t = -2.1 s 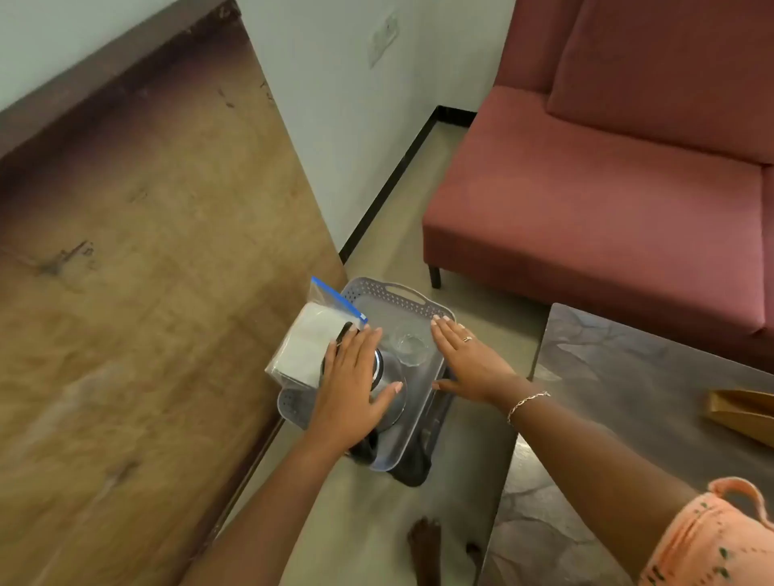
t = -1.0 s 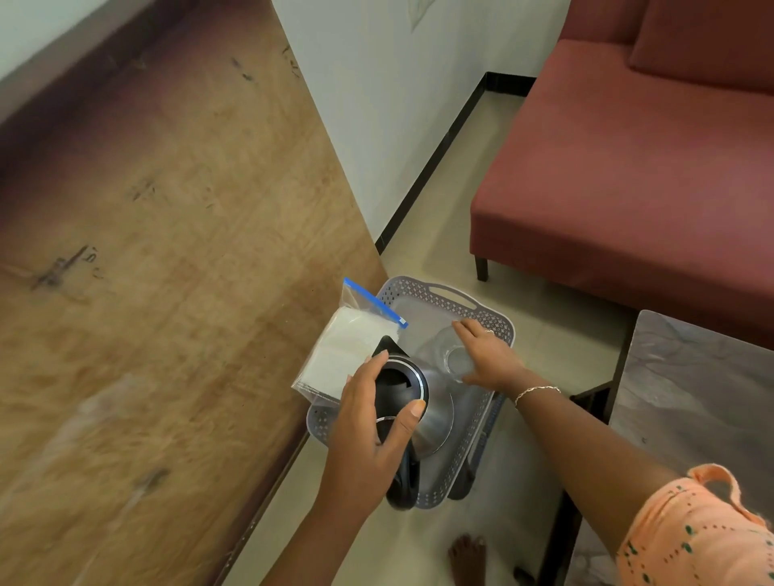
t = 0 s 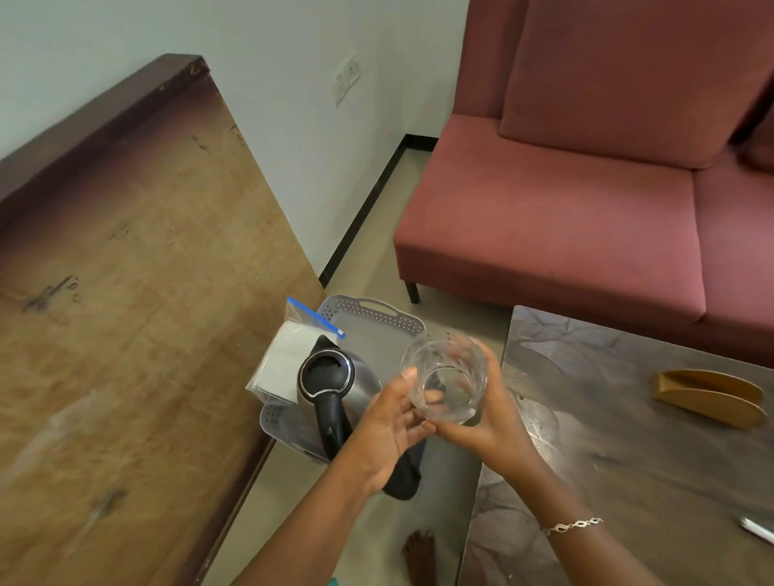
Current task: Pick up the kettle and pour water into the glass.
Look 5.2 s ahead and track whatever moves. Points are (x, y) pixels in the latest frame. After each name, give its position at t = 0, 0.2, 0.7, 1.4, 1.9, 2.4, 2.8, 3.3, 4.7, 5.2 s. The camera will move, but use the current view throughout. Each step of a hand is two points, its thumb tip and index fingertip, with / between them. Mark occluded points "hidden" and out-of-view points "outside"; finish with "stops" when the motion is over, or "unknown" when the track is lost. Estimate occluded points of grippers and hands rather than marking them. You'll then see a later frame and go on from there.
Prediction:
clear drinking glass: (445, 379) (464, 388) (493, 409) (538, 426) (761, 526) outside outside outside outside outside
steel kettle with black handle: (340, 389) (340, 389) (340, 388) (350, 377) (484, 460) outside outside outside outside outside
left hand: (426, 380)/(441, 379) (382, 389)/(376, 383) (358, 432)/(343, 432) (323, 442)/(321, 422) (447, 434)/(411, 431) unknown
right hand: (426, 420)/(451, 337) (439, 433)/(474, 349) (464, 464)/(502, 368) (508, 484)/(548, 384) outside/(766, 463) outside outside outside outside outside

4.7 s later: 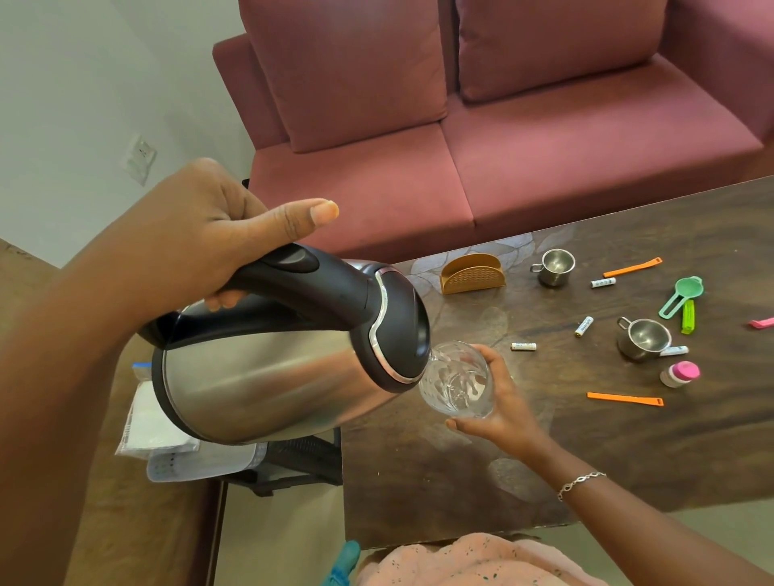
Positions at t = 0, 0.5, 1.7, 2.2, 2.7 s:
clear drinking glass: (456, 381) (460, 377) (471, 370) stops
steel kettle with black handle: (290, 356) (300, 348) (321, 316) (328, 312) (327, 311)
left hand: (336, 203)/(249, 286) (349, 203)/(253, 279) (383, 188)/(293, 257) (386, 186)/(294, 255) (392, 185)/(293, 255)
right hand: (444, 423)/(461, 347) (448, 419)/(465, 348) (462, 410)/(475, 343) (464, 409)/(479, 343) (463, 415)/(478, 348)

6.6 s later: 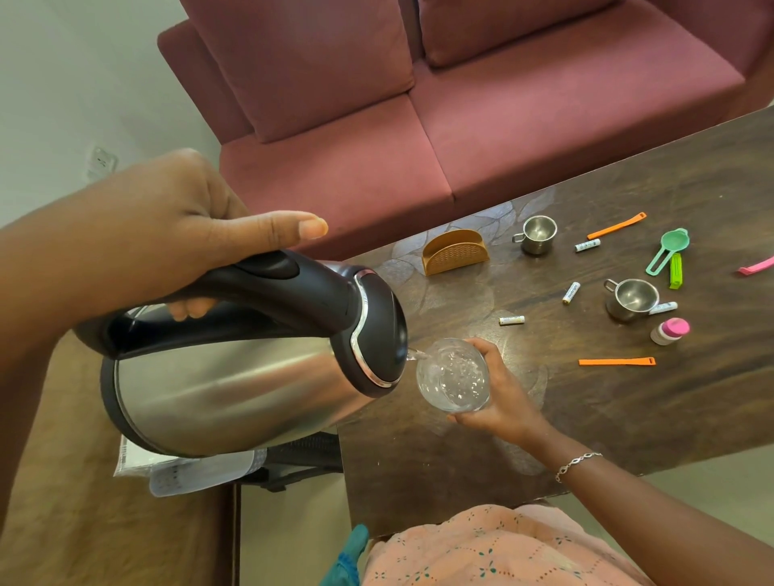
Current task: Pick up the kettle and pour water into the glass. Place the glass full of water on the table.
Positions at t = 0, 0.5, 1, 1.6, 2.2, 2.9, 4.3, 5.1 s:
clear drinking glass: hidden hidden hidden (434, 356) (380, 362) (252, 383) (210, 381) (296, 361)
steel kettle with black handle: hidden hidden hidden (269, 366) (213, 413) (166, 408) (210, 420) (207, 427)

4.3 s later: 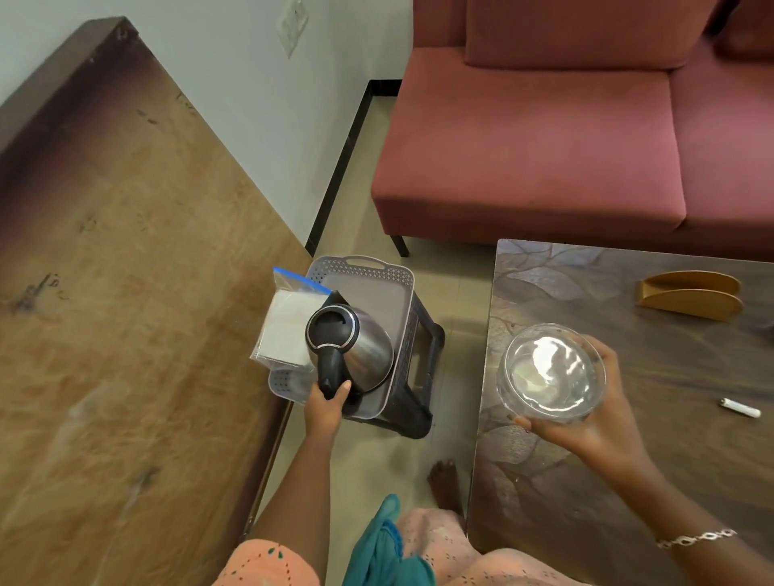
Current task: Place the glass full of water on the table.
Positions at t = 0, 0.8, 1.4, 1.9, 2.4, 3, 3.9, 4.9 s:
clear drinking glass: (553, 375) (718, 419) outside outside outside (734, 358) (729, 362) (716, 365)
left hand: (350, 384)/(336, 382) (685, 386)/(631, 386) outside outside outside (742, 321)/(739, 338) (772, 362)/(722, 334) outside/(684, 369)
right hand: (529, 423)/(557, 336) (708, 479)/(744, 371) outside outside outside (726, 377)/(752, 325) (728, 382)/(766, 337) (744, 421)/outside

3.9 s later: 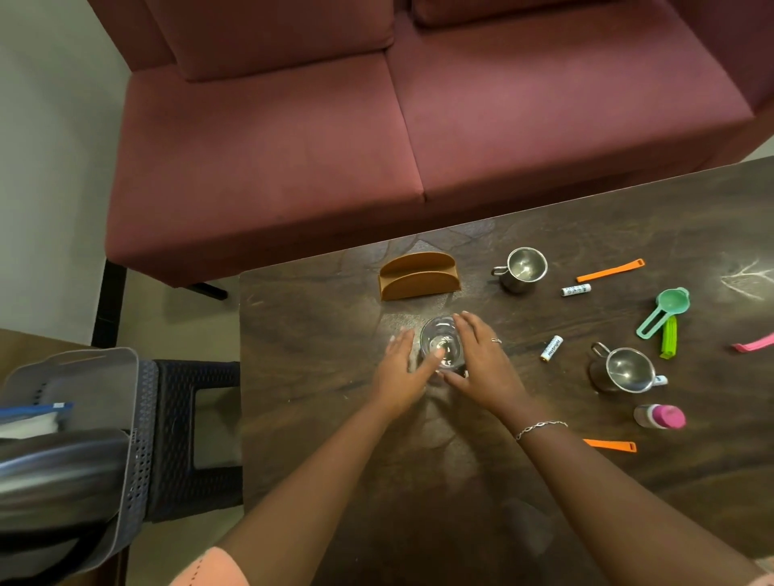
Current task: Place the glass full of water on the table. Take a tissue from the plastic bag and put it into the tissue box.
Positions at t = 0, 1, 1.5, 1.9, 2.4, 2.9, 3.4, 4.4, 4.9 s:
blue-zip plastic bag of tissues: (28, 423) (28, 423) (28, 423) (28, 423) (28, 423) (57, 448) (49, 447) (103, 356) (284, 396)
left hand: (442, 346)/(415, 323) (359, 535)/(326, 407) (252, 550)/(236, 427) (75, 564)/(86, 454) outside outside outside outside outside
right hand: (435, 369)/(456, 311) (405, 435)/(426, 363) (315, 458)/(334, 380) (90, 517)/(188, 401) outside outside outside outside (260, 434)/(246, 457)

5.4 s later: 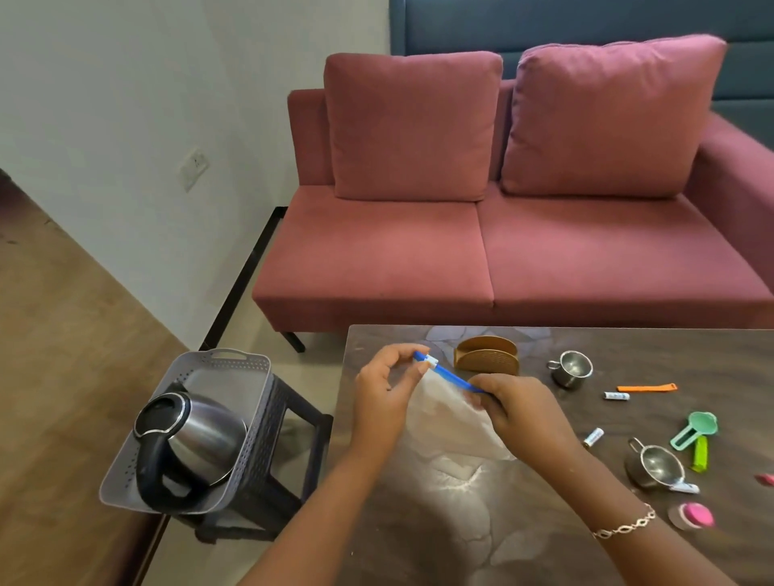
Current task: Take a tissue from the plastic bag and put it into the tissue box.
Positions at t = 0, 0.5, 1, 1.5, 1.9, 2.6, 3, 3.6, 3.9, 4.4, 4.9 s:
blue-zip plastic bag of tissues: (450, 414) (459, 422) (455, 417) (435, 404) (437, 418) (440, 416) (458, 451) (457, 463) (459, 469) (457, 444) (467, 421)
left hand: (427, 363)/(429, 350) (458, 382)/(460, 384) (442, 376)/(443, 381) (392, 358)/(391, 361) (416, 364)/(414, 361) (451, 416)/(451, 411) (448, 417)/(456, 411) (450, 430)/(459, 428) (449, 434)/(455, 435) (422, 435)/(426, 440) (404, 412)/(414, 432)
right hand: (476, 388)/(464, 390) (456, 391)/(449, 376) (472, 397)/(477, 397) (512, 417)/(515, 412) (478, 406)/(474, 401) (455, 427)/(448, 421) (458, 423)/(448, 413) (454, 428)/(448, 435) (454, 429)/(454, 437) (490, 416)/(487, 425) (489, 407)/(486, 417)

